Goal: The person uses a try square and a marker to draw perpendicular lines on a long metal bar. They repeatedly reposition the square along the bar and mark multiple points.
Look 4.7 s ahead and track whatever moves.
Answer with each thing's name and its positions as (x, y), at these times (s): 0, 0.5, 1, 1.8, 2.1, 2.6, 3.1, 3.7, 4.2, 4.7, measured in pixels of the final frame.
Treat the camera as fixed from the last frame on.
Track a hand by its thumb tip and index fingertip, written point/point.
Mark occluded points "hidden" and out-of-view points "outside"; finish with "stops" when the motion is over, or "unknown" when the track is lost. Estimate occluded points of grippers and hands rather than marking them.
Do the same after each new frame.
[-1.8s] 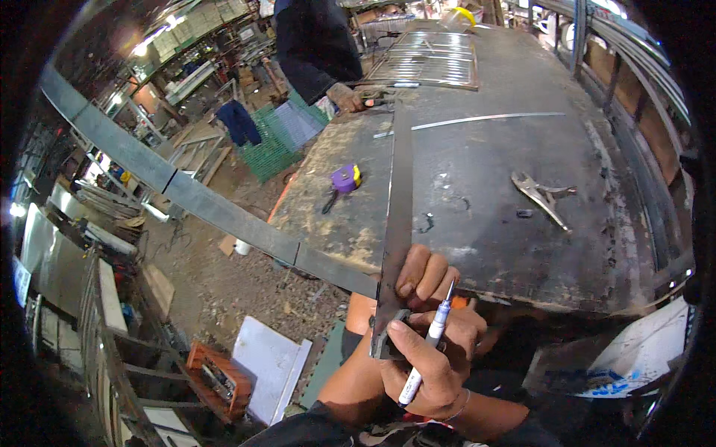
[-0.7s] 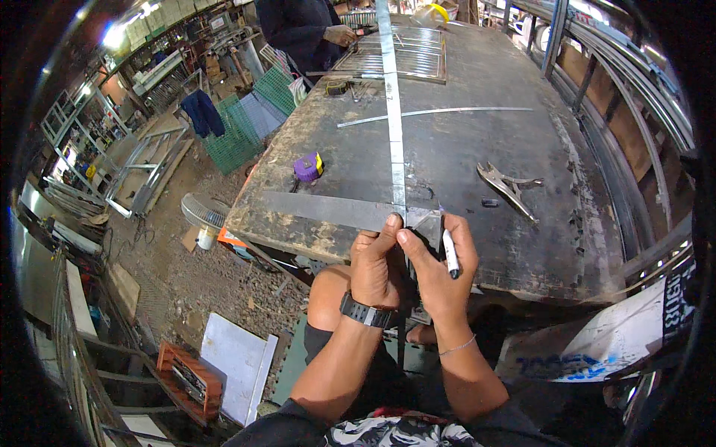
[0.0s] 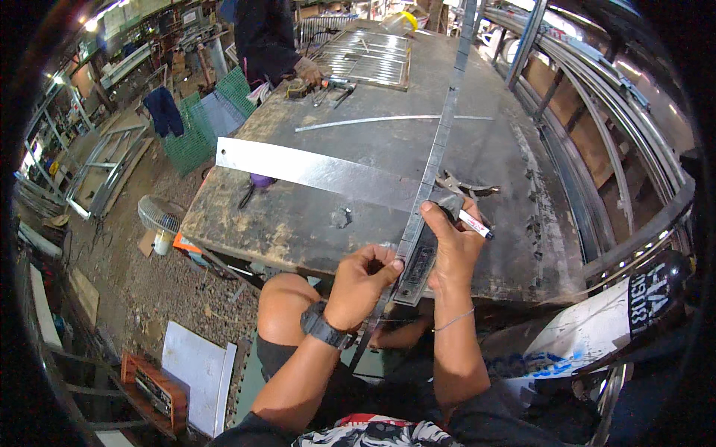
steel try square: (356, 181) (328, 206) (324, 217) (323, 220) (322, 220) (323, 221) (329, 255) (310, 246) (319, 246) (322, 253)
white marker pen: (473, 223) (447, 251) (434, 257) (433, 259) (432, 257) (432, 262) (474, 266) (429, 297) (430, 309) (422, 353)
long flat metal bar with marked lines: (436, 156) (419, 143) (399, 141) (396, 147) (396, 149) (398, 148) (230, 129) (124, 226) (142, 216) (143, 226)
left hand: (399, 262)/(397, 258) (386, 236)/(383, 240) (375, 234)/(376, 234) (374, 230)/(376, 243) (376, 228)/(376, 244) (378, 232)/(380, 232) (336, 276)/(346, 286) (301, 293)/(311, 303) (315, 280)/(327, 299) (289, 279)/(340, 309)
right hand: (425, 204)/(443, 197) (412, 227)/(420, 224) (398, 235)/(407, 230) (396, 237)/(404, 232) (396, 236)/(405, 231) (394, 242)/(404, 235) (480, 275)/(450, 240) (366, 318)/(368, 280) (367, 321)/(370, 289) (360, 348)/(375, 311)

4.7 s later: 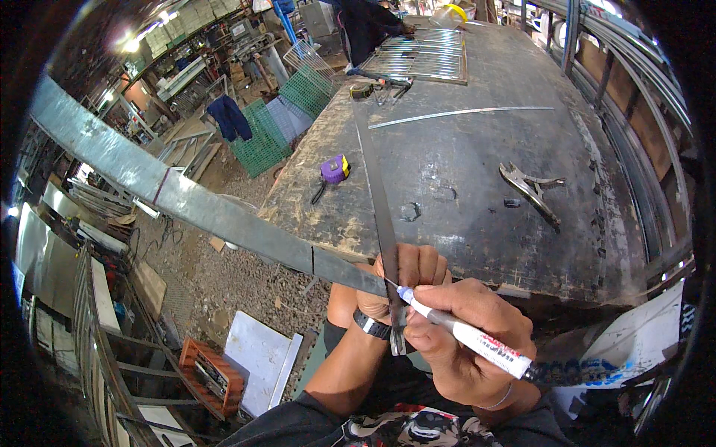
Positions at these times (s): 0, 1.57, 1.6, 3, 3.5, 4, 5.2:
steel try square: (386, 240) (394, 217) (394, 218) (489, 223) (450, 230) (439, 186) (346, 24)
white marker pen: (468, 334) (501, 244) (502, 244) (559, 262) (518, 233) (602, 173) (622, 67)
long flat metal bar with marked lines: (218, 215) (465, 159) (465, 160) (500, 157) (419, 222) (479, 36) outside
left hand: (353, 263)/(401, 294) (446, 229)/(450, 229) (446, 229)/(451, 230) (423, 252)/(425, 219) (357, 237)/(390, 212) outside (458, 108)/(456, 92)
right hand: (410, 325)/(427, 290) (459, 225)/(471, 224) (460, 224)/(472, 223) (518, 242)/(543, 236) (482, 238)/(502, 217) (517, 158)/(555, 124) outside/(545, 2)

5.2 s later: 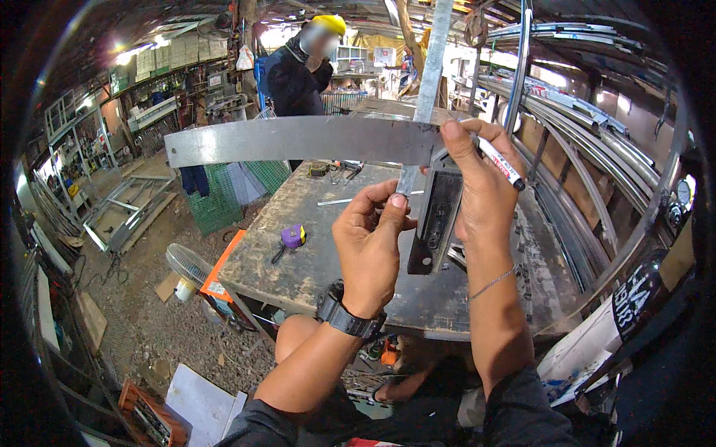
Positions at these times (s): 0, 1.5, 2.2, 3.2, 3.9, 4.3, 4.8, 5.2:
steel try square: (347, 140) (455, 153) (362, 216) (451, 208) (366, 239) (359, 245) (363, 251) (360, 255)
white marker pen: (498, 161) (541, 250) (467, 240) (526, 270) (455, 265) (443, 281) (439, 286) (437, 287)
long flat metal bar with marked lines: (425, 106) (357, 209) (399, 185) (371, 216) (421, 207) (414, 214) (412, 214) (407, 218)
left hand: (399, 194)/(399, 184) (363, 234)/(363, 231) (394, 244)/(396, 241) (373, 239)/(371, 238) (410, 261)/(405, 262) (404, 264)/(398, 270) (395, 264)/(397, 274) (394, 265)/(397, 266)
right hand: (448, 126)/(458, 129) (530, 207)/(527, 215) (440, 216)/(444, 221) (512, 239)/(512, 245) (430, 244)/(438, 244) (415, 262)/(423, 260) (410, 266)/(419, 267) (409, 268)/(416, 267)

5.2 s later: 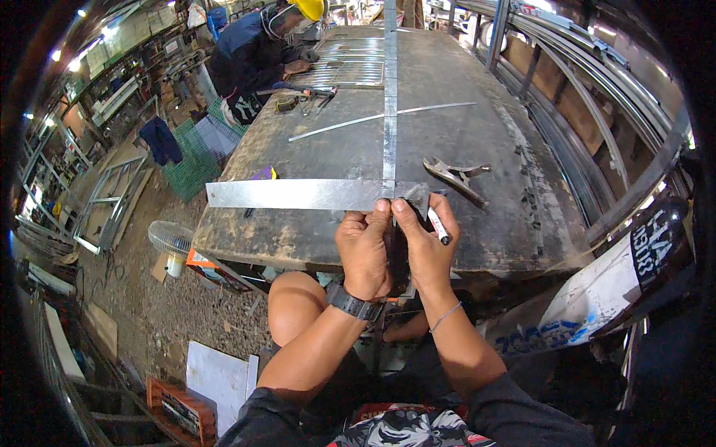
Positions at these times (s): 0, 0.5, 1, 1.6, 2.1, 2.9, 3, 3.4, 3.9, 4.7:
steel try square: (336, 194) (333, 194) (333, 195) (332, 194) (328, 187) (327, 178) (333, 178) (339, 181) (332, 180) (332, 168)
white marker pen: (437, 225) (437, 226) (438, 227) (438, 227) (491, 191) (465, 158) (454, 162) (448, 165) (447, 167) (457, 169)
long flat metal bar with marked lines: (390, 140) (390, 141) (391, 139) (393, 139) (401, 120) (399, 128) (400, 127) (417, 124) (425, 123) (452, 76)
left hand: (381, 201)/(385, 202) (380, 201)/(387, 206) (381, 202)/(386, 205) (382, 204)/(384, 215) (387, 198)/(386, 220) (378, 203)/(366, 220) (379, 204)/(366, 219) (387, 207)/(372, 225) (389, 208)/(374, 225) (402, 202)/(400, 209)
right hand: (400, 204)/(409, 200) (400, 204)/(409, 202) (400, 203)/(409, 202) (401, 205)/(409, 202) (478, 182)/(476, 164) (472, 149)/(448, 150) (457, 152)/(436, 155) (442, 155)/(426, 164) (441, 156)/(435, 170) (465, 154)/(450, 165)

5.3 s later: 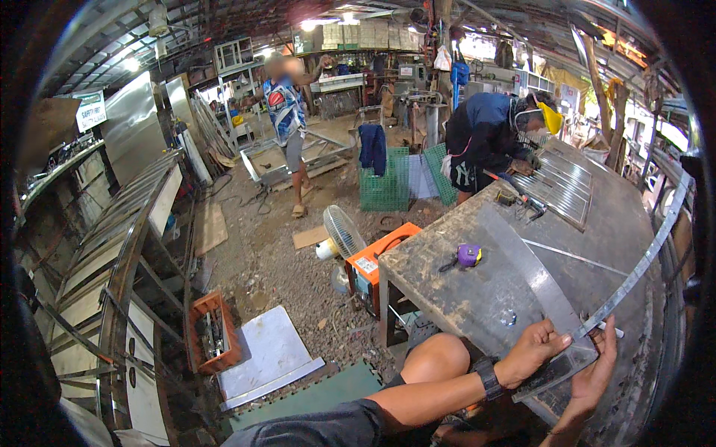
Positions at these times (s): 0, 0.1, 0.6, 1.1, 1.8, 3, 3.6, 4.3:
steel try square: (544, 286) (544, 289) (545, 287) (543, 298) (542, 296) (543, 295) (534, 296) (560, 289)
white marker pen: (609, 329) (608, 330) (609, 330) (607, 329) (608, 339) hidden (571, 373) (597, 363)
long flat metal bar with marked lines: (642, 263) (641, 264) (639, 271) (620, 283) (608, 290) (592, 291) (601, 277) (608, 289)
left hand: (569, 337)/(566, 340) (570, 337)/(562, 342) (570, 337)/(557, 344) (560, 339)/(546, 346) (554, 338)/(541, 341) (552, 336)/(541, 338) (555, 329)/(556, 330) (561, 342)/(565, 335)
right hand: (613, 320)/(595, 317) (614, 322)/(596, 316) (615, 323)/(600, 317) (605, 319)/(593, 320) (612, 328)/(603, 331) unknown

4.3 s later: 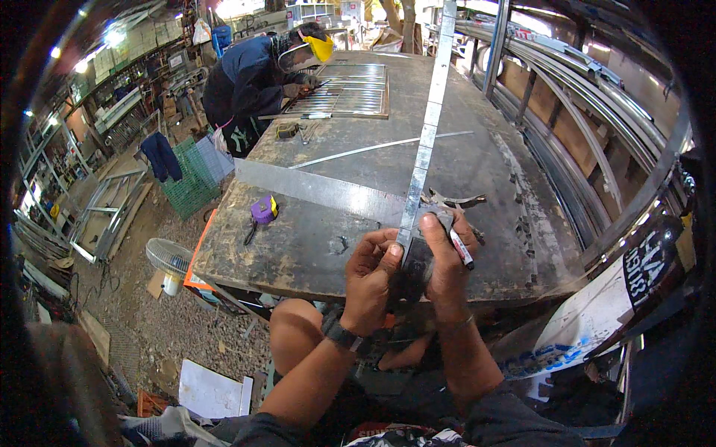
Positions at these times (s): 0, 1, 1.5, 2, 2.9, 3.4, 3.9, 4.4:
steel try square: (352, 198) (332, 213) (352, 207) (357, 210) (366, 211) (361, 216) (347, 222) (335, 225)
white marker pen: (460, 247) (460, 249) (474, 246) (468, 245) (475, 246) (470, 252) (468, 256) (465, 267)
long flat metal bar with marked lines: (423, 162) (413, 165) (436, 164) (430, 174) (434, 178) (425, 183) (414, 184) (405, 186)
left hand: (397, 247)/(398, 237) (395, 235)/(395, 229) (399, 230)/(414, 229) (410, 230)/(414, 234) (418, 234)/(421, 226) (407, 241)/(411, 238) (400, 243)/(407, 246) (392, 244)/(395, 239)
right hand: (428, 216)/(430, 215) (422, 224)/(429, 219) (438, 220)/(445, 217) (438, 220)/(441, 219) (448, 220)/(447, 219) (437, 224)/(437, 224) (440, 233)/(439, 220) (444, 237)/(444, 220)

